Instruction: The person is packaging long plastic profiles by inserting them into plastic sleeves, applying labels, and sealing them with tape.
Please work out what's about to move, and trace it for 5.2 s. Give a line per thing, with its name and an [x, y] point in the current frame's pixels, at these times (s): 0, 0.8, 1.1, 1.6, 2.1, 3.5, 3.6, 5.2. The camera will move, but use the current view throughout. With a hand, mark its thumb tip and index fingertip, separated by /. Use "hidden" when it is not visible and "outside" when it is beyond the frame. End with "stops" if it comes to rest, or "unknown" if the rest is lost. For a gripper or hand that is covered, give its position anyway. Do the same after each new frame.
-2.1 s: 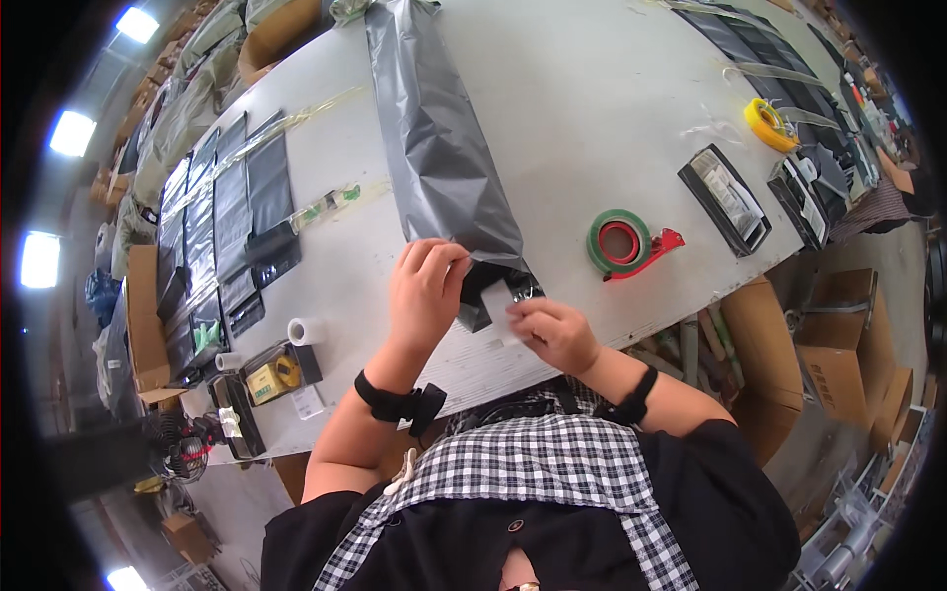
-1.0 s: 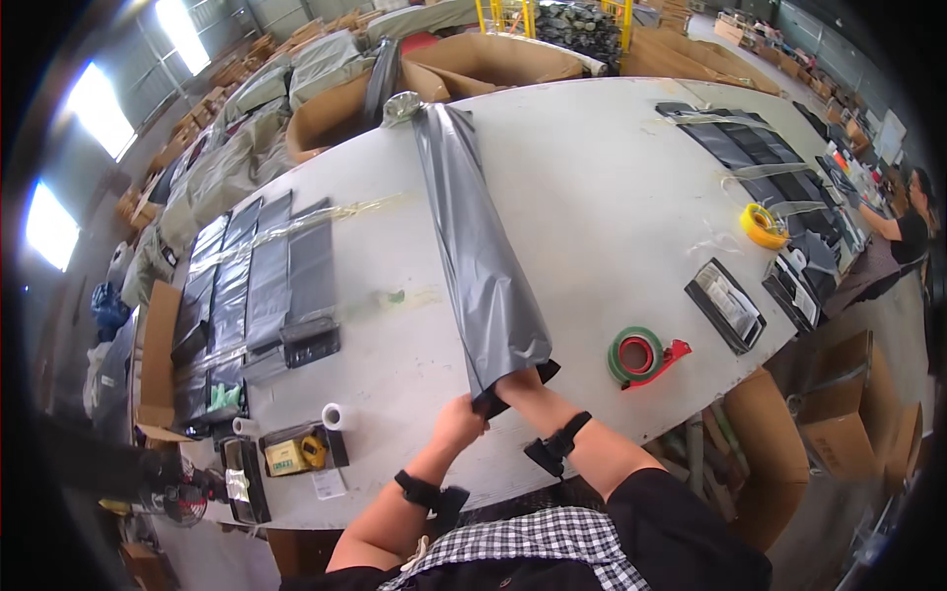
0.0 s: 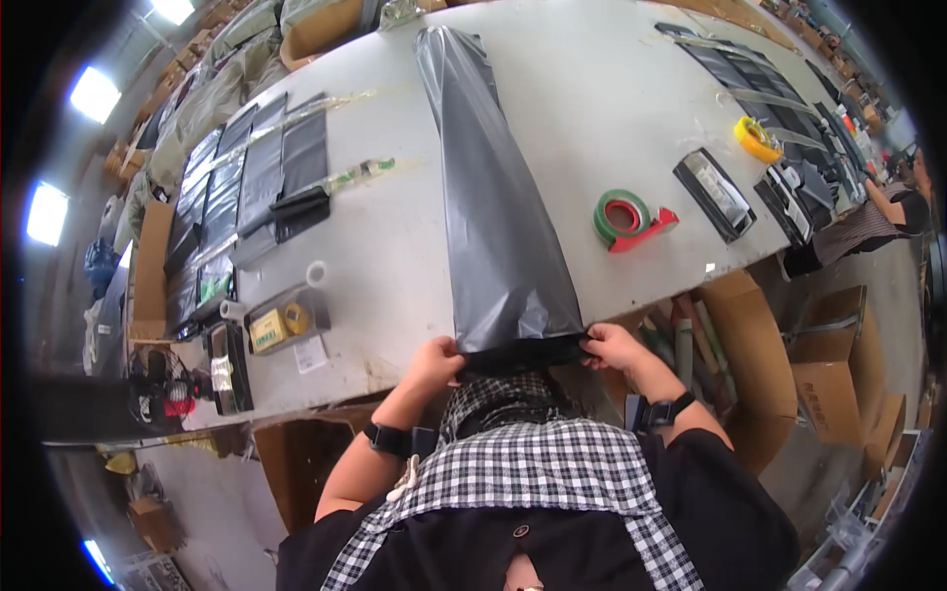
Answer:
long gray plastic mailer bag: [496, 207] [501, 232] [510, 242] [515, 225] [506, 210] [496, 229] [497, 229] [497, 264]
left hand: [461, 356]/[460, 357] [475, 387]/[478, 378] [483, 392]/[482, 386] [475, 330]/[492, 300] [498, 357]/[499, 351] [472, 392]/[473, 385] [472, 392]/[473, 385] [468, 408]/[471, 390]
right hand: [578, 343]/[586, 348] [482, 380]/[481, 368] [559, 395]/[562, 388] [624, 350]/[626, 302] [578, 338]/[581, 333] [524, 313]/[503, 290] [536, 323]/[515, 302] [547, 387]/[552, 383]

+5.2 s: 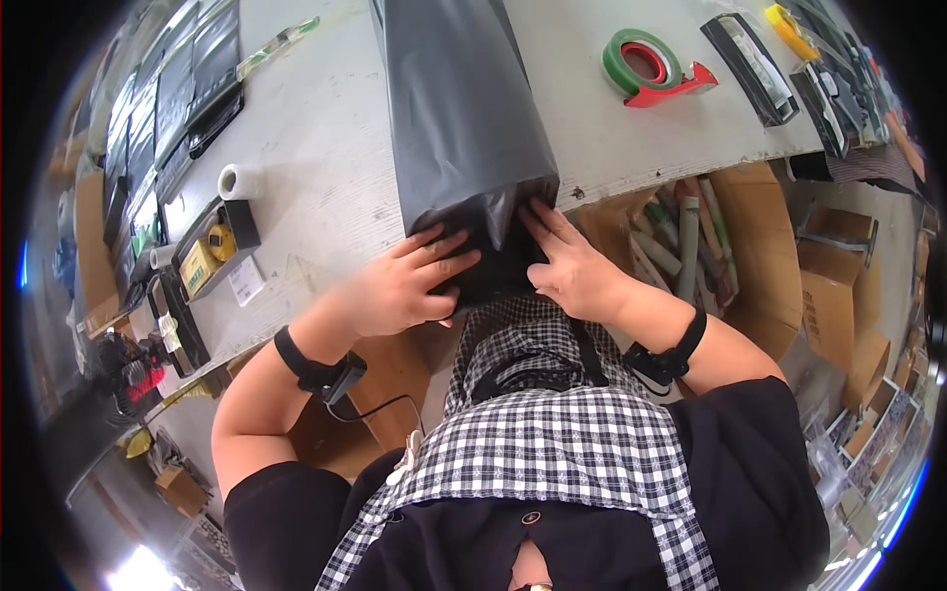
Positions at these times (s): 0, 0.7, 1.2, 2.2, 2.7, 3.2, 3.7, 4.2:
long gray plastic mailer bag: [462, 118] [457, 104] [483, 143] [451, 81] [458, 77] [455, 65] [442, 69] [441, 68]
left hand: [441, 320]/[442, 296] [437, 343]/[446, 310] [447, 338]/[446, 331] [453, 257]/[458, 234] [383, 49]/[380, 68] [396, 38]/[392, 60] [385, 126]/[352, 106] [465, 262]/[410, 219]
right hand: [542, 283]/[550, 277] [560, 233]/[548, 238] [584, 292]/[586, 286] [507, 269]/[532, 207] [521, 282]/[546, 216] [524, 293]/[551, 222] [522, 295]/[550, 224] [535, 269]/[540, 207]

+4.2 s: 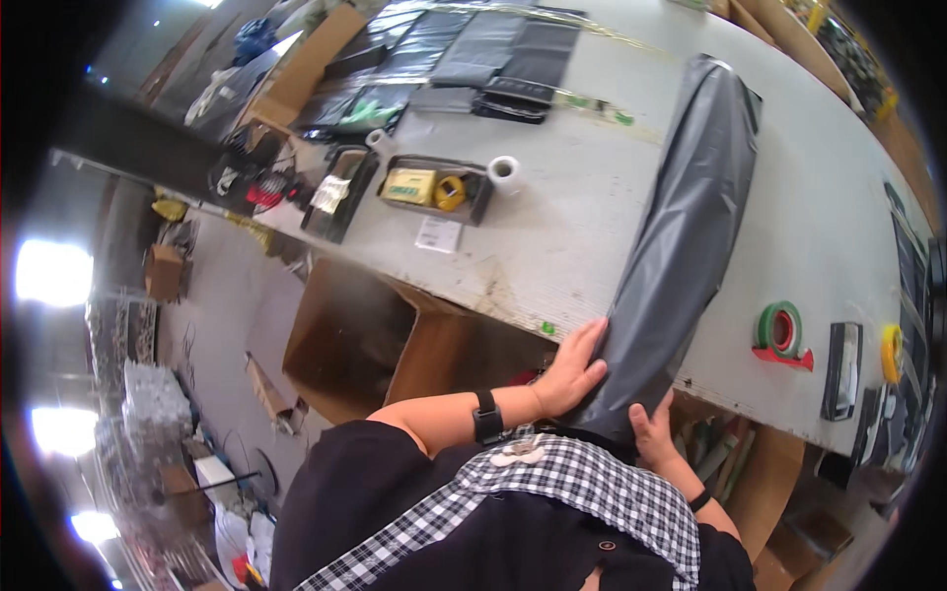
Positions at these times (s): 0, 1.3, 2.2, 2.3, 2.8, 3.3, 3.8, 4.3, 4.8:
white printed shipping label: [438, 233] [444, 238] [446, 237] [448, 236] [436, 222] [656, 292] [716, 338] [713, 348] [701, 343]
left hand: [600, 368]/[590, 313] [439, 258]/[447, 245] [446, 241]/[439, 238] [448, 238]/[438, 236] [425, 229]/[418, 228] [595, 346]/[614, 332] [637, 346]/[636, 341] [641, 355]/[640, 352] [634, 352]/[632, 352]
right hand: [633, 406]/[659, 371] [681, 335]/[676, 334] [669, 333]/[673, 333] [668, 333]/[674, 333] [664, 333]/[671, 331] [628, 316]/[629, 291] [697, 361]/[709, 330] [695, 370]/[706, 341] [687, 367]/[700, 337]

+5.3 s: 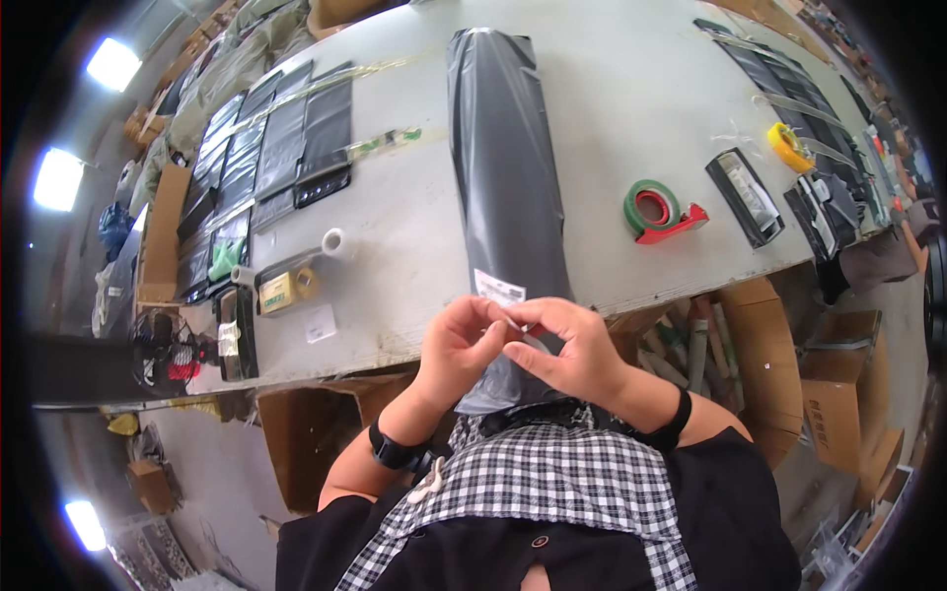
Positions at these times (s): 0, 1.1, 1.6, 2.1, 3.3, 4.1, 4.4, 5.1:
long gray plastic mailer bag: [511, 207] [504, 203] [514, 186] [521, 216] [540, 234] [561, 215] [553, 229] [539, 213]
white printed shipping label: [500, 295] [511, 197] [515, 205] [515, 181] [535, 196] [561, 176] [548, 199] [544, 209]
red dispenser with green tape: [658, 213] [658, 213] [658, 213] [657, 218] [679, 356] [536, 385] [734, 359] [673, 230]
left hand: [507, 324]/[505, 320] [345, 394]/[340, 387] [519, 241]/[479, 205] [529, 373]/[513, 351] [493, 396]/[487, 401] [577, 331]/[638, 311] [556, 350]/[610, 338] [630, 409]/[630, 378]
right hand: [515, 347]/[512, 317] [504, 241]/[496, 208] [535, 262]/[557, 219] [648, 242]/[657, 232] [715, 338]/[703, 334] [524, 389]/[522, 363] [757, 354]/[747, 320] [643, 259]/[660, 227]

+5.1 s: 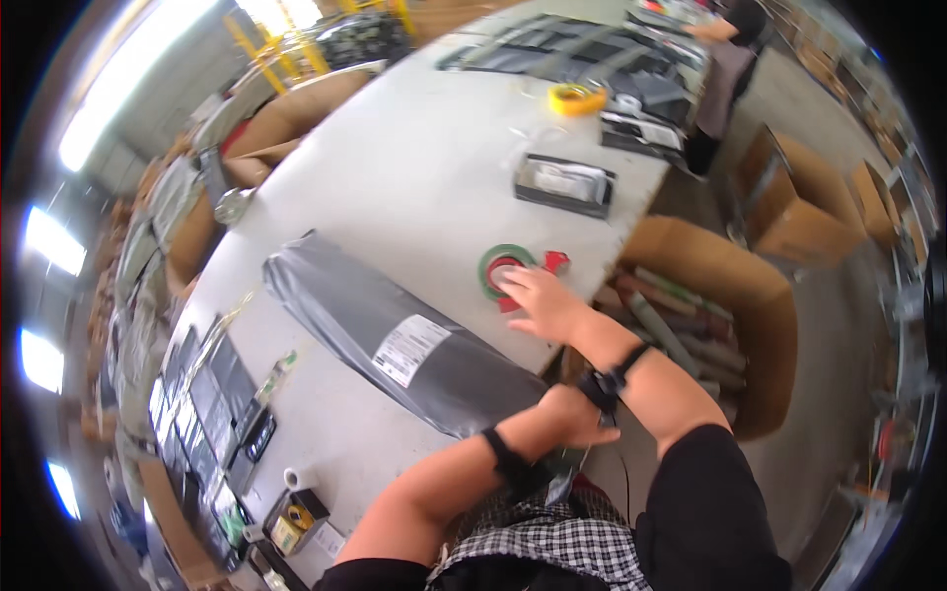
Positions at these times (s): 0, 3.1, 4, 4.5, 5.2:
red dispenser with green tape: [515, 278] [501, 264] stops
long wrapped white plastic profile: [648, 422] [648, 422] [648, 422] [581, 376] [644, 286]
right hand: [512, 321]/[503, 285] [494, 369]/[491, 365] [601, 451]/[609, 444] [597, 444]/[601, 422] [682, 388]/[688, 340]

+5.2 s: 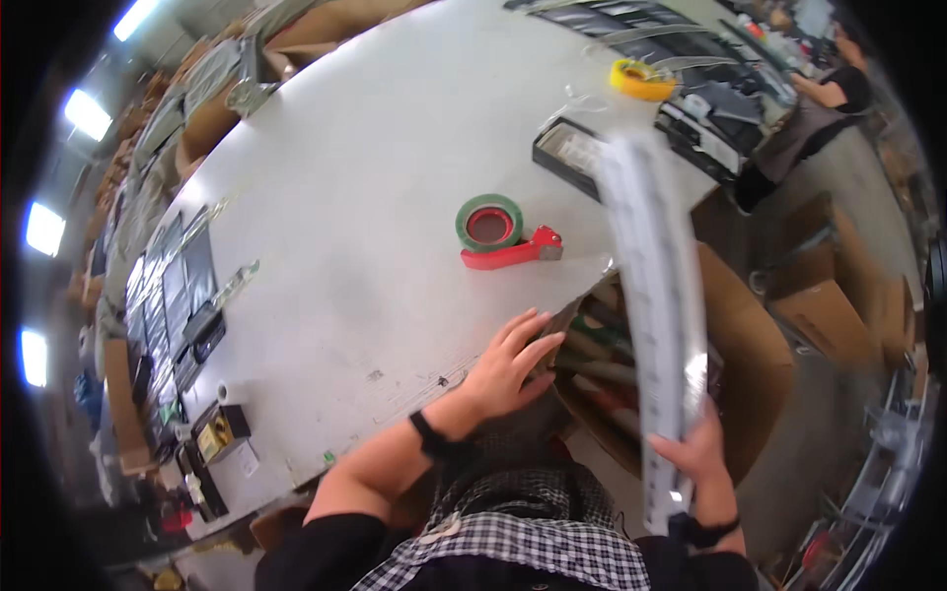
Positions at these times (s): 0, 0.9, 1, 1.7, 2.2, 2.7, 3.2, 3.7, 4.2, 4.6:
long wrapped white plastic profile: [663, 325] [342, 297] [342, 296] [344, 299] [365, 326] stops
yellow tape dispenser: [641, 81] [652, 70] [651, 72] [658, 14] [591, 524] [636, 530] [564, 503] [536, 416] [498, 406] [534, 395]
thin white plastic strip: [577, 100] [577, 100] [577, 100] [590, 93] [578, 299] [415, 458] hidden hidden hidden hidden
left hand: [545, 379]/[560, 340] [382, 369]/[323, 335] [383, 370]/[323, 335] [392, 359]/[337, 314] [498, 514]/[577, 447] [346, 526]/[351, 519] [520, 552]/[517, 489] [423, 455]/[430, 457] [434, 445]/[422, 433] [430, 414]/[470, 385]
right hand: [656, 438]/[682, 388] [637, 98]/[638, 81] [639, 90]/[640, 74] [691, 199]/[652, 143] [701, 438]/[655, 431] [729, 477]/[704, 470] [670, 419]/[637, 431] [634, 333]/[590, 324] [565, 343]/[544, 333] [572, 346]/[565, 328]

